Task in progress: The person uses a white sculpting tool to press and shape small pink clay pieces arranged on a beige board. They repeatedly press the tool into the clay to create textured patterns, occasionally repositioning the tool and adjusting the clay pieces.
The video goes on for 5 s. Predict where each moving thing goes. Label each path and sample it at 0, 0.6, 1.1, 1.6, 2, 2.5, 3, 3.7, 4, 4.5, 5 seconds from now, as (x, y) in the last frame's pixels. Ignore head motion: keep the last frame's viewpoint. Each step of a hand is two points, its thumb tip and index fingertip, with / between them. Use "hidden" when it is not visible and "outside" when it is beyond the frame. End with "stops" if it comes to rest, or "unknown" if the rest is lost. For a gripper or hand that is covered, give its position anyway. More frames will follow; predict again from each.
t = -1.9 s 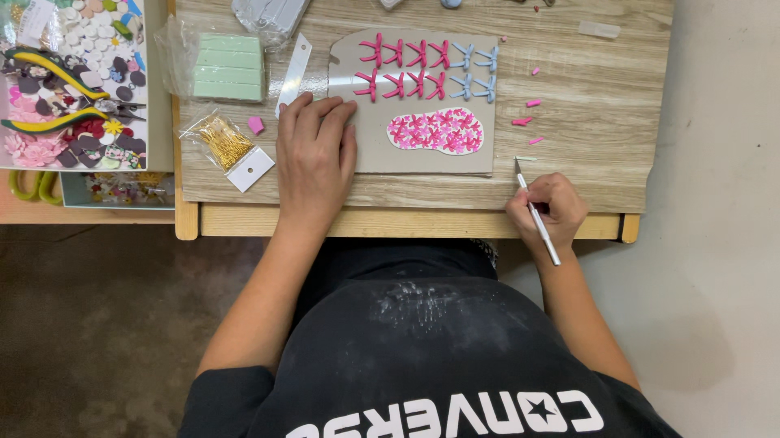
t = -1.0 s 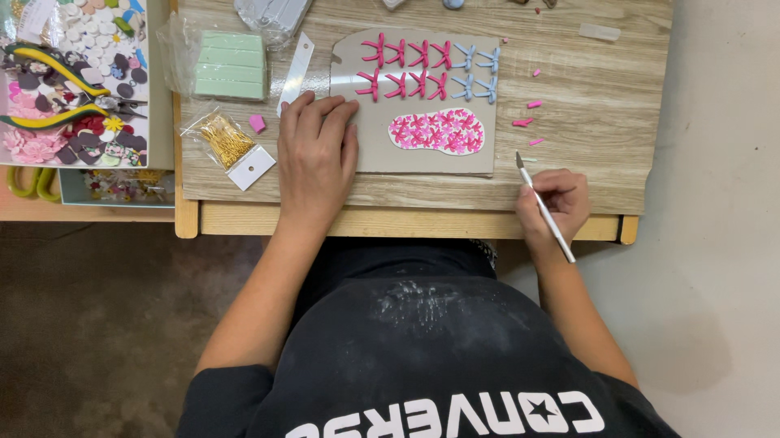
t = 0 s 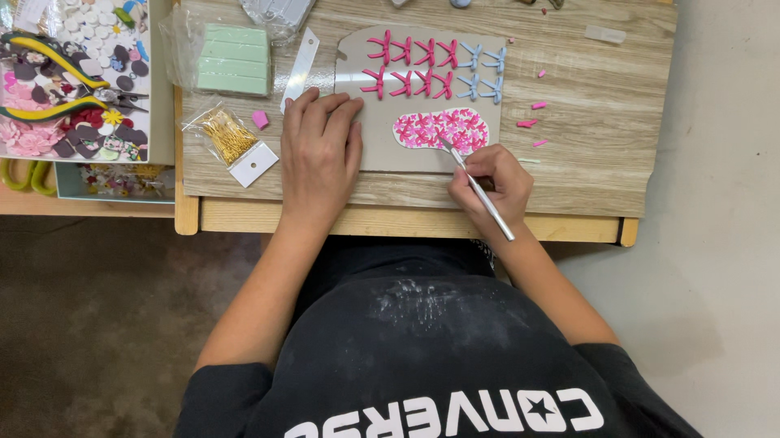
silver craft knife: (480, 192) (491, 179) (475, 187) (474, 187) (476, 188) (546, 185) (544, 218) (532, 217) (532, 215) (521, 167) (517, 95)
right hand: (454, 166)/(467, 172) (466, 160)/(483, 161) (451, 166)/(463, 172) (453, 165)/(463, 174) (455, 166)/(462, 174) (524, 166)/(537, 161) (529, 184)/(535, 195) (523, 187)/(527, 198) (520, 185)/(526, 195) (497, 154)/(509, 141) (493, 110)/(509, 90)

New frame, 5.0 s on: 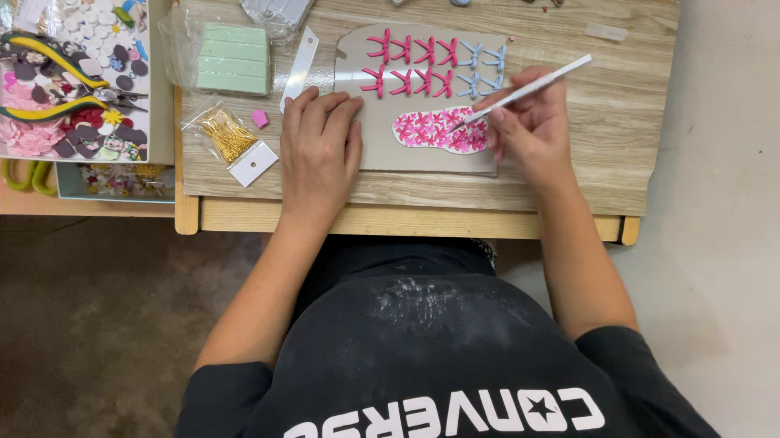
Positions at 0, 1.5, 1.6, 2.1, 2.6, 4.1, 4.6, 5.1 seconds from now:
silver craft knife: (518, 94) (481, 53) (482, 53) (585, 169) (546, 220) (509, 208) (470, 193) (482, 175)
right hand: (494, 109)/(510, 89) (463, 80)/(477, 52) (463, 80)/(476, 51) (560, 146)/(584, 143) (525, 184)/(540, 197) (485, 183)/(499, 178) (445, 175)/(451, 177) (452, 164)/(458, 164)

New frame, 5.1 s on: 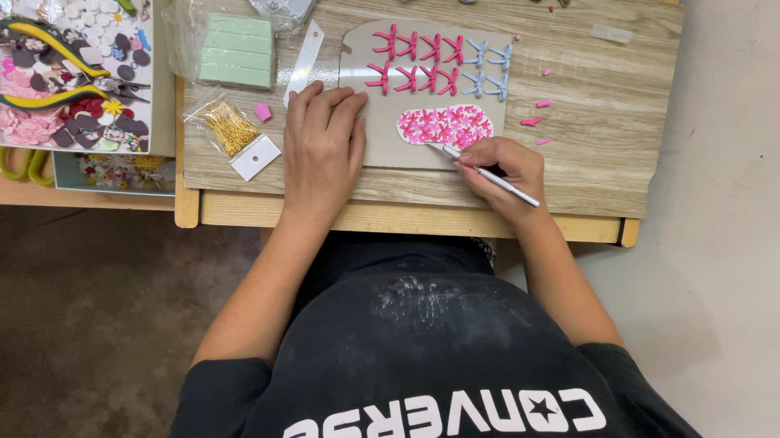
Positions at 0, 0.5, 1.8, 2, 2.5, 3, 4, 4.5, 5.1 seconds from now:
silver craft knife: (486, 174) (485, 174) (543, 218) (541, 217) (537, 215) (552, 210) (489, 182) (482, 189) (550, 195)
right hand: (457, 162)/(462, 162) (454, 163)/(460, 164) (528, 180)/(533, 192) (527, 180)/(533, 190) (526, 180)/(530, 191) (527, 175)/(542, 178) (461, 162)/(473, 167) (456, 166)/(466, 175) (528, 166)/(542, 162)

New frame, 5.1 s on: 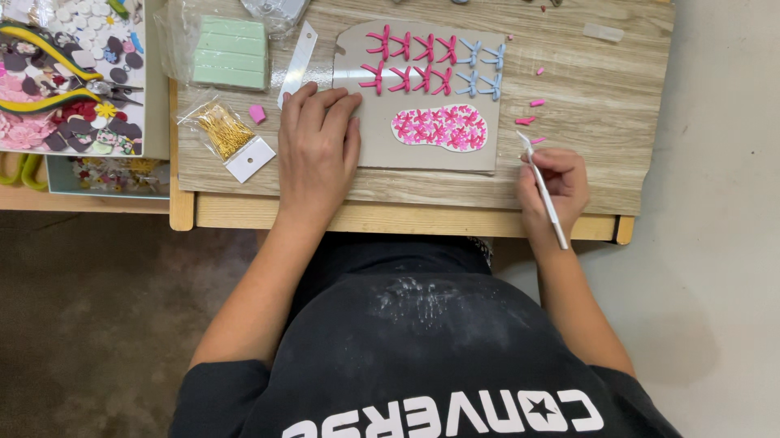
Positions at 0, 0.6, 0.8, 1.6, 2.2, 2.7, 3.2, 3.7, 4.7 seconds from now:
silver craft knife: (545, 193) (537, 214) (535, 212) (500, 203) (451, 197) (448, 199) (473, 200) (538, 217) (538, 212)
right hand: (522, 165)/(536, 161) (523, 178)/(530, 191) (521, 179)/(529, 190) (477, 176)/(488, 174) (433, 178)/(438, 185) (432, 178)/(437, 187) (450, 178)/(458, 179) (525, 183)/(534, 194) (523, 182)/(531, 189)

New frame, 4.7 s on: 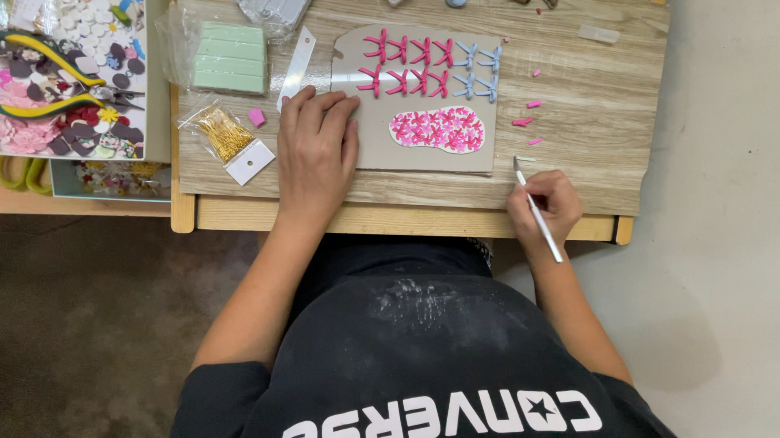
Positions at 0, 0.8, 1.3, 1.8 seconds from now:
silver craft knife: (536, 213) (459, 177) stops
right hand: (521, 184)/(529, 191) (436, 166)/(442, 164) (433, 163)/(439, 164) (431, 162)/(435, 165)

